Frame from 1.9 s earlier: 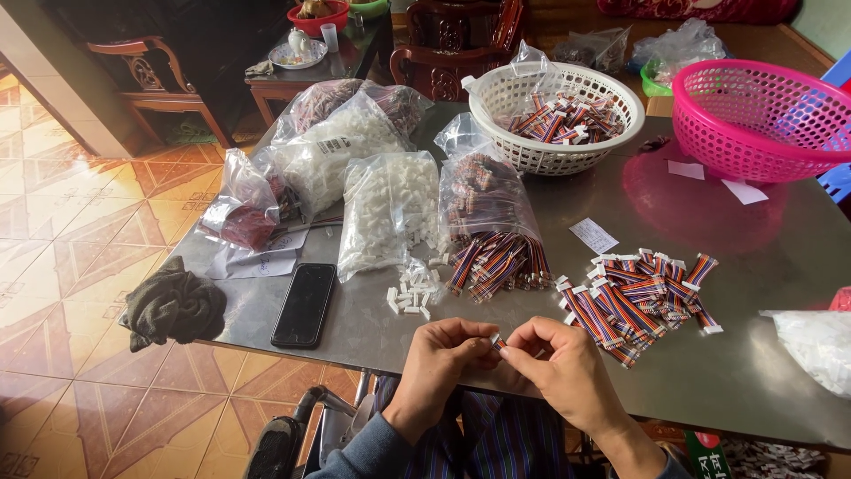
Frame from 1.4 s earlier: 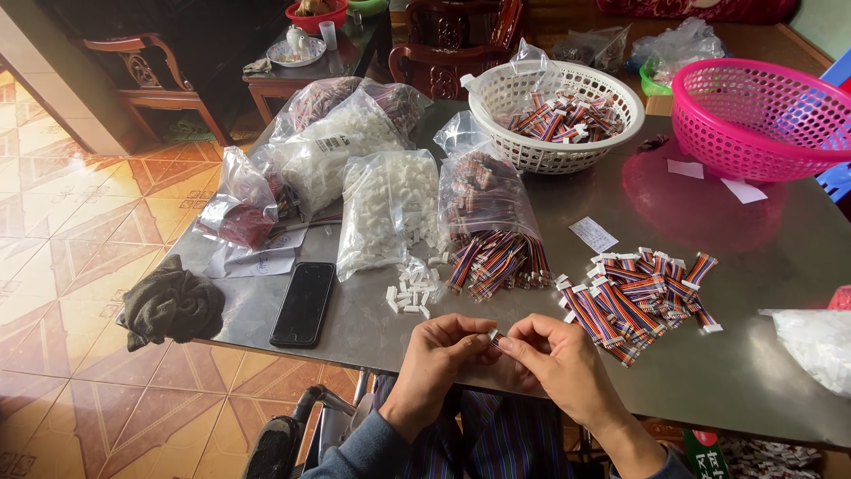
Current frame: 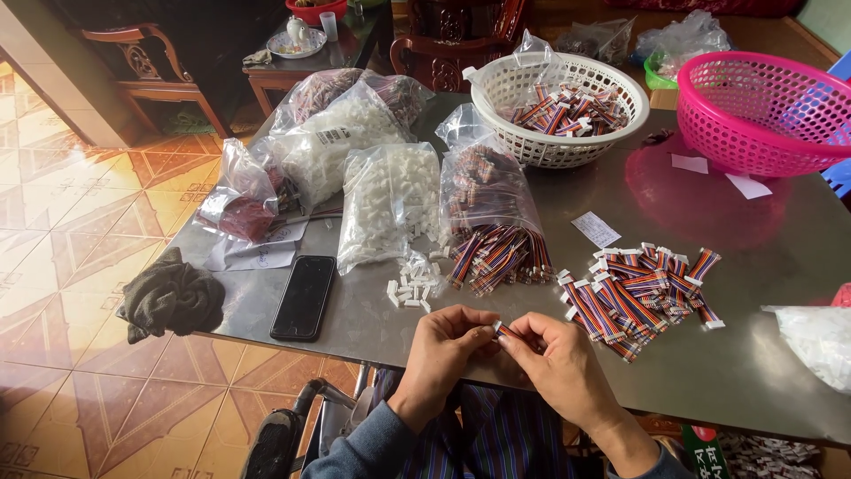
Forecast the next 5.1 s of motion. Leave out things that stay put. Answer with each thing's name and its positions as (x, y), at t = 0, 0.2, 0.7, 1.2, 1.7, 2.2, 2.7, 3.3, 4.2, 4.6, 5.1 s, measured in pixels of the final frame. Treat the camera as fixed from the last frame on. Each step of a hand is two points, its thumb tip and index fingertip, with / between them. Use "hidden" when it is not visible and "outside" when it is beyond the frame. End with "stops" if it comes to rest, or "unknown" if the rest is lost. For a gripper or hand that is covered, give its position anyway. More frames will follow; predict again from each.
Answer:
striped ribbon cable: (519, 342) (516, 337) (514, 341) (511, 345) (510, 344) (507, 347) (511, 359) (516, 363) (552, 339) (556, 342) (533, 362)
small white plastic connector: (497, 327) (495, 324) (497, 325) hidden hidden hidden hidden hidden (530, 306) (534, 309) (509, 329)
left hand: (493, 328)/(498, 322) (490, 326)/(494, 319) (493, 317)/(497, 331) (491, 320)/(491, 335) (491, 318)/(494, 331) (493, 323)/(490, 339) (491, 319)/(485, 340) (495, 318)/(488, 340) (459, 261)/(464, 271) (484, 299)/(488, 290) (505, 326)/(509, 326)
right hand: (501, 339)/(503, 352) (499, 338)/(504, 346) (502, 337)/(497, 351) (495, 340)/(489, 347) (496, 341)/(496, 347) (494, 336)/(493, 354) (494, 333)/(492, 351) (493, 341)/(500, 366) (531, 321)/(531, 326) (537, 323)/(537, 329) (519, 339)/(510, 355)

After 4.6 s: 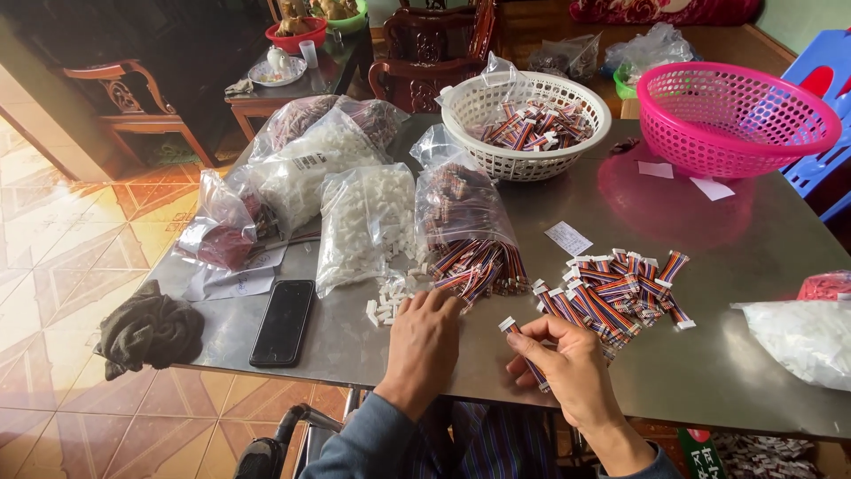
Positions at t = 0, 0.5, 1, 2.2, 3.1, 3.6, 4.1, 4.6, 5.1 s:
striped ribbon cable: (528, 355) (505, 377) (503, 377) (498, 368) (560, 322) (560, 324) (560, 324) (560, 324) hidden
striped ribbon cable: (461, 283) (457, 297) (457, 297) (457, 297) (458, 294) (468, 314) (488, 339) (487, 361) (483, 397)
small white plastic connector: (507, 323) (483, 345) (483, 344) (484, 346) (542, 303) hidden hidden hidden hidden
left hand: (459, 316)/(463, 307) (479, 342)/(484, 341) (476, 339)/(482, 341) (486, 360)/(487, 347) (446, 319)/(447, 301) (468, 337)/(462, 317) (481, 365)/(467, 323) (488, 392)/(479, 351) (483, 361)/(475, 365)
right hand: (510, 337)/(511, 343) (492, 354)/(485, 371) (493, 355)/(494, 378) (493, 362)/(499, 374) (543, 326)/(554, 308) (476, 342)/(474, 334) (480, 347)/(477, 346) (479, 352)/(479, 354) (469, 374)/(468, 383)

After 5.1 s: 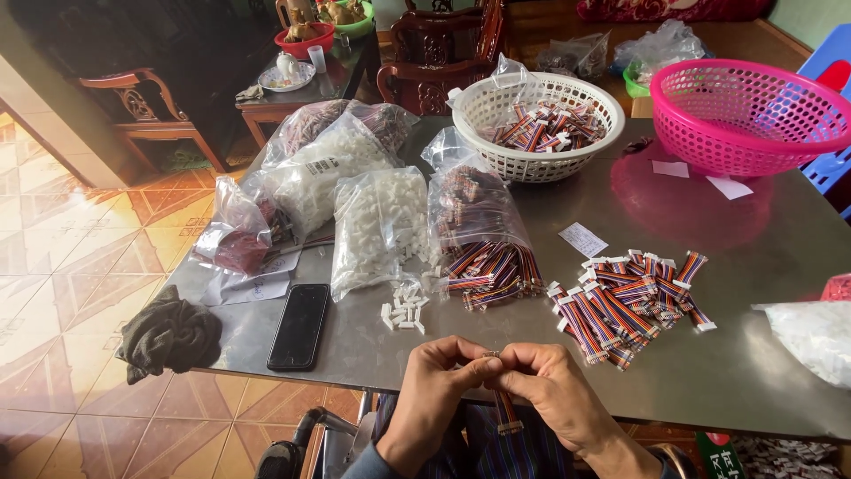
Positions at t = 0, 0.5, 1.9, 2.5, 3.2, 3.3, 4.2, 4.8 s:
striped ribbon cable: (503, 398) (509, 392) (505, 359) (509, 362) (516, 371) (516, 371) (514, 356) (512, 356)
small white plastic connector: hidden hidden (487, 339) (490, 348) (496, 356) (497, 358) (488, 347) (492, 348)
left hand: (501, 362)/(494, 366) (493, 352)/(482, 364) (481, 336)/(488, 331) (485, 344)/(494, 339) (489, 357)/(496, 342) (489, 360)/(495, 344) (484, 348)/(490, 341) (486, 347)/(495, 340)
right hand: (487, 375)/(486, 383) (488, 370)/(480, 370) (501, 354)/(499, 365) (499, 355)/(501, 374) (503, 360)/(508, 374) (505, 362)/(509, 372) (498, 352)/(498, 367) (498, 356)/(504, 371)

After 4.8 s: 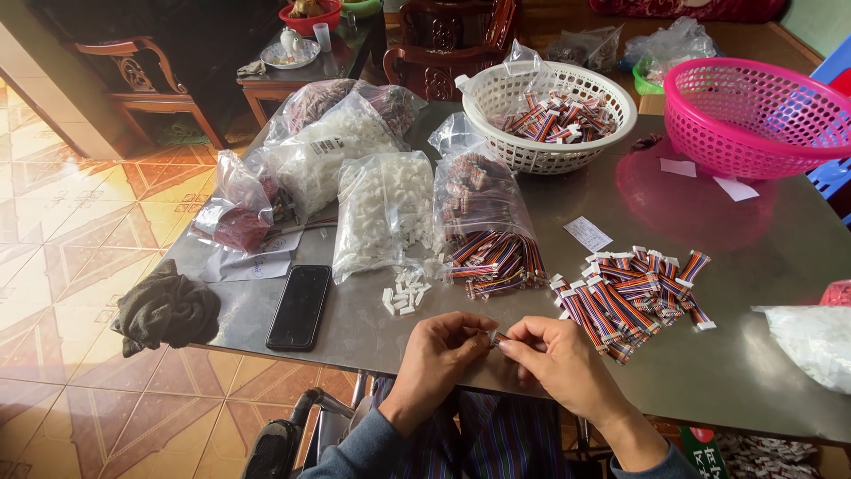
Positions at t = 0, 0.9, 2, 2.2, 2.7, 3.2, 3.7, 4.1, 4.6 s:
striped ribbon cable: (516, 346) (516, 346) (506, 354) (508, 359) (534, 335) (578, 313) stops
striped ribbon cable: hidden hidden hidden hidden hidden (476, 245) (517, 323) (508, 337) (509, 362)
small white plastic connector: (495, 337) (492, 334) hidden hidden (518, 315) hidden hidden hidden hidden
left hand: (489, 336)/(498, 329) (487, 333)/(496, 327) (490, 326)/(485, 345) (490, 330)/(485, 346) (487, 311)/(488, 315) (470, 245)/(471, 245) (506, 347)/(495, 322) (506, 350)/(484, 322) (501, 388)/(494, 352)
right hand: (500, 345)/(506, 360) (498, 344)/(502, 361) (488, 345)/(481, 354) (490, 344)/(481, 352) (522, 324)/(512, 350) (556, 307)/(557, 299) (507, 333)/(507, 341) (498, 349)/(491, 348) (501, 345)/(502, 352)

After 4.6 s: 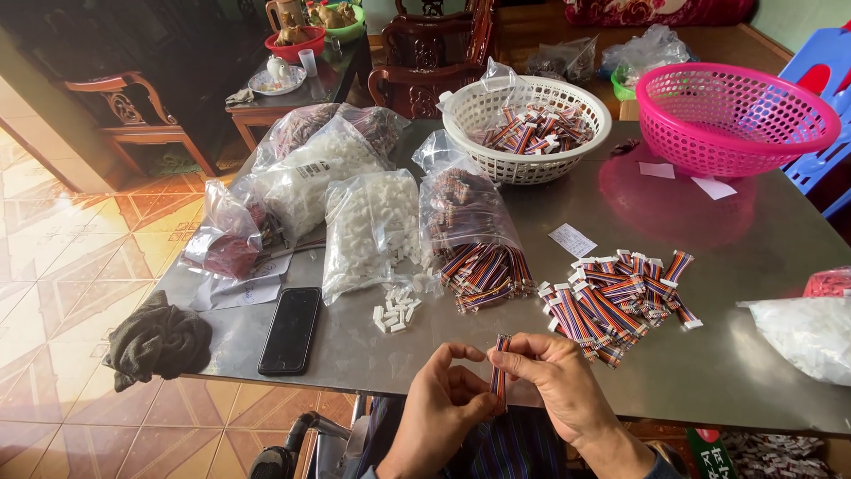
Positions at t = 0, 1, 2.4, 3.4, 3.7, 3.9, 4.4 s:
striped ribbon cable: (500, 373) (507, 410) (509, 355) (508, 360) (508, 365) (506, 370) (505, 359)
small white plastic connector: hidden hidden (464, 340) (484, 348) (484, 354) (484, 357) (477, 351)
left hand: (494, 400)/(485, 364) (499, 369)/(492, 372) (471, 348)/(469, 334) (480, 345)/(488, 337) (479, 348)/(488, 343) (477, 357)/(487, 342) (475, 349)/(483, 344)
right hand: (491, 357)/(493, 363) (485, 383)/(505, 398) (499, 349)/(508, 370) (496, 357)/(500, 373) (493, 359)/(499, 383) (495, 360)/(501, 385) (488, 357)/(489, 373)

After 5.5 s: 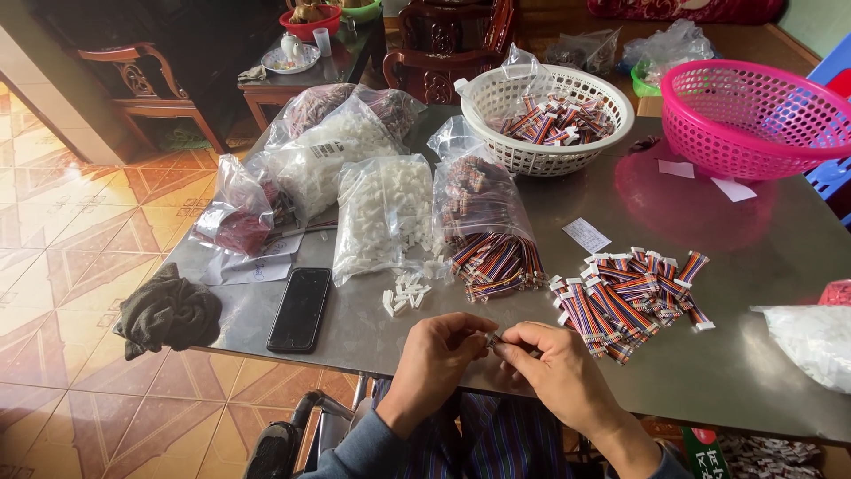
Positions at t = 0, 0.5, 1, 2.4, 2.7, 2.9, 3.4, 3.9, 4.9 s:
striped ribbon cable: (515, 349) (512, 349) (505, 346) (528, 376) (574, 316) (587, 310) (573, 311) stops
striped ribbon cable: hidden hidden hidden hidden hidden (484, 287) (521, 332) (507, 334) (497, 388)
left hand: (485, 338)/(497, 331) (483, 335)/(493, 327) (479, 330)/(487, 321) (494, 331)/(482, 352) (481, 298)/(477, 282) (467, 292)/(479, 280) (520, 364)/(507, 336) (504, 355)/(505, 365) (494, 350)/(487, 354)
right hand: (495, 350)/(489, 358) (492, 351)/(491, 362) (495, 344)/(498, 351) (495, 349)/(491, 365) (550, 314)/(557, 315) (565, 308)/(572, 292) (513, 323)/(533, 353) (497, 341)/(501, 348) (480, 359)/(487, 376)

